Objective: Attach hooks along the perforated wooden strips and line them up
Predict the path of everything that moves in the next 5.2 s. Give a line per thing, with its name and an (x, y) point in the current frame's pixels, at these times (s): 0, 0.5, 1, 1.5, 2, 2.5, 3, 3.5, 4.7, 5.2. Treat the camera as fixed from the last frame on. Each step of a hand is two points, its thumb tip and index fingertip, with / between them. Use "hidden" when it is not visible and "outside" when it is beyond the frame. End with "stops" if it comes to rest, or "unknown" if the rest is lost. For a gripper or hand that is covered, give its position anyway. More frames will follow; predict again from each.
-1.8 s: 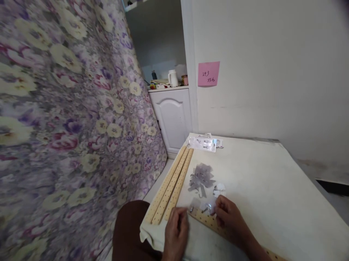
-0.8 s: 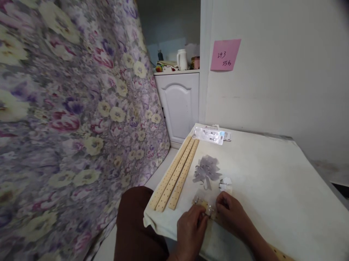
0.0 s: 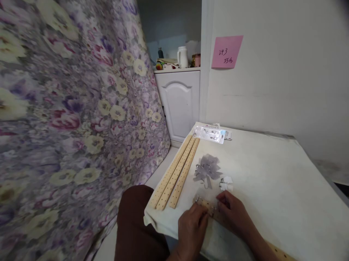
perforated wooden strip: (206, 206) (206, 206) (206, 206) (206, 206) (206, 206) (206, 206) (206, 206) (223, 218) (235, 228) (235, 228)
clear adhesive hook: (212, 210) (214, 210) (215, 211) (217, 211) (218, 213) (217, 215) (218, 216) (224, 215) stops
clear adhesive hook: hidden hidden hidden hidden hidden hidden hidden hidden (209, 179) (217, 183)
left hand: (205, 216)/(210, 215) (205, 215)/(209, 214) (202, 226)/(211, 213) (202, 226)/(212, 214) (202, 225)/(211, 213) (201, 226)/(211, 213) (201, 225)/(211, 215) (201, 223)/(206, 210) (211, 191)/(214, 189) (214, 197)/(219, 190)
right hand: (221, 204)/(218, 203) (221, 205)/(219, 203) (221, 205)/(219, 203) (221, 205)/(219, 203) (221, 204)/(219, 202) (216, 207)/(216, 201) (218, 208)/(217, 203) (238, 224)/(236, 215) (233, 211)/(230, 204) (236, 205)/(231, 198)

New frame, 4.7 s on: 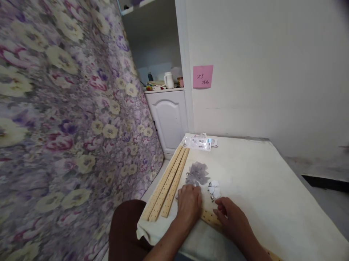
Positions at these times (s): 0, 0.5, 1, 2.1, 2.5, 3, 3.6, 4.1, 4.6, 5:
clear adhesive hook: (196, 184) (203, 187) (209, 199) (209, 204) (207, 207) (213, 206) (212, 212) (209, 216) (206, 216) (204, 213)
left hand: (199, 195)/(201, 193) (201, 200)/(205, 193) (209, 205)/(213, 198) (205, 204)/(205, 210) (204, 205)/(203, 210) (207, 207)/(205, 213) (213, 213)/(211, 222) (208, 220)/(204, 224) (206, 220)/(205, 228) (206, 218)/(205, 225)
right hand: (219, 210)/(216, 205) (220, 205)/(216, 198) (213, 204)/(211, 195) (215, 198)/(213, 202) (213, 212)/(206, 201) (219, 202)/(218, 196) (213, 208)/(211, 208) (215, 209)/(210, 211) (212, 208)/(206, 204) (212, 211)/(205, 205)

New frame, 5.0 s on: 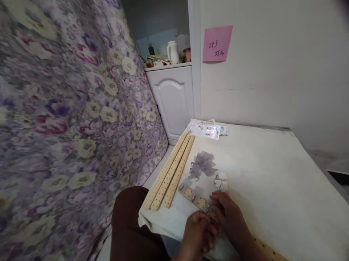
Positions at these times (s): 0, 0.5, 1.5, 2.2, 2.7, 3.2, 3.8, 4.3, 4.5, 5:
left hand: (211, 215)/(209, 221) (212, 216)/(210, 221) (210, 213)/(209, 218) (210, 211)/(209, 218) (207, 208)/(209, 218) (206, 207)/(209, 218) (206, 208)/(209, 217) (206, 211)/(209, 218) (207, 211)/(209, 218) (203, 222)/(207, 214)
right hand: (218, 207)/(210, 200) (216, 204)/(209, 199) (217, 203)/(210, 199) (218, 203)/(210, 199) (218, 203)/(210, 199) (218, 203)/(210, 199) (216, 209)/(210, 201) (215, 213)/(209, 202) (215, 213)/(209, 201) (224, 208)/(219, 204)

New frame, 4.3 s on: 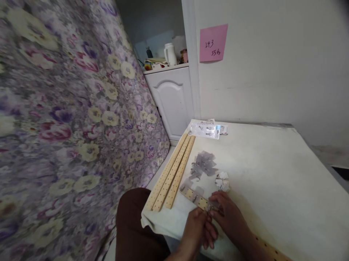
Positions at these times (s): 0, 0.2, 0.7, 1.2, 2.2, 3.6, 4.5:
clear adhesive hook: hidden hidden hidden hidden hidden (205, 163) (229, 196)
left hand: (207, 211)/(210, 218) (208, 211)/(211, 218) (204, 222)/(208, 214) (204, 229)/(210, 212) (202, 229)/(210, 213) (209, 173)/(213, 176) (226, 192)/(227, 194)
right hand: (216, 212)/(210, 202) (217, 213)/(210, 201) (225, 208)/(220, 204) (220, 208)/(217, 209) (216, 211)/(213, 200) (235, 198)/(230, 194) (242, 193)/(232, 199)

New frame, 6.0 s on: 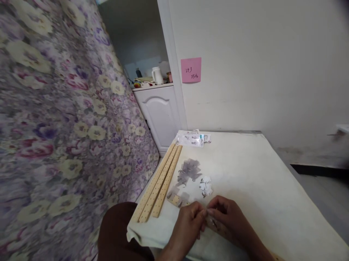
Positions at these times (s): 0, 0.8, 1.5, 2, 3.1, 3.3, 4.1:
left hand: (206, 209)/(204, 221) (208, 227)/(210, 236) (209, 224)/(211, 233) (210, 223)/(212, 233) (210, 225)/(213, 233) (211, 225)/(213, 234) (210, 224)/(213, 236)

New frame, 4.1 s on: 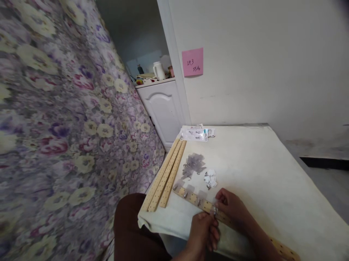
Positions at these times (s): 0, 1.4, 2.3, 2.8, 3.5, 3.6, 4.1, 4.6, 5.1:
perforated wooden strip: (209, 207) (205, 212) (206, 207) (233, 219) stops
clear adhesive hook: hidden hidden (186, 175) (195, 178) (232, 209) (235, 208) (232, 207) (233, 216) (238, 224)
left hand: (215, 213)/(217, 224) (211, 210)/(216, 224) (183, 177)/(185, 178) (194, 180)/(194, 183) (230, 209)/(230, 208) (232, 213)/(233, 213) (233, 210)/(228, 211) (231, 210)/(226, 212) (244, 232)/(240, 236)
right hand: (219, 204)/(218, 202) (224, 217)/(222, 204) (231, 226)/(228, 217) (232, 210)/(231, 208) (238, 210)/(236, 195) (239, 207)/(237, 194) (238, 207)/(238, 207) (238, 213)/(240, 219) (240, 211)/(237, 212)

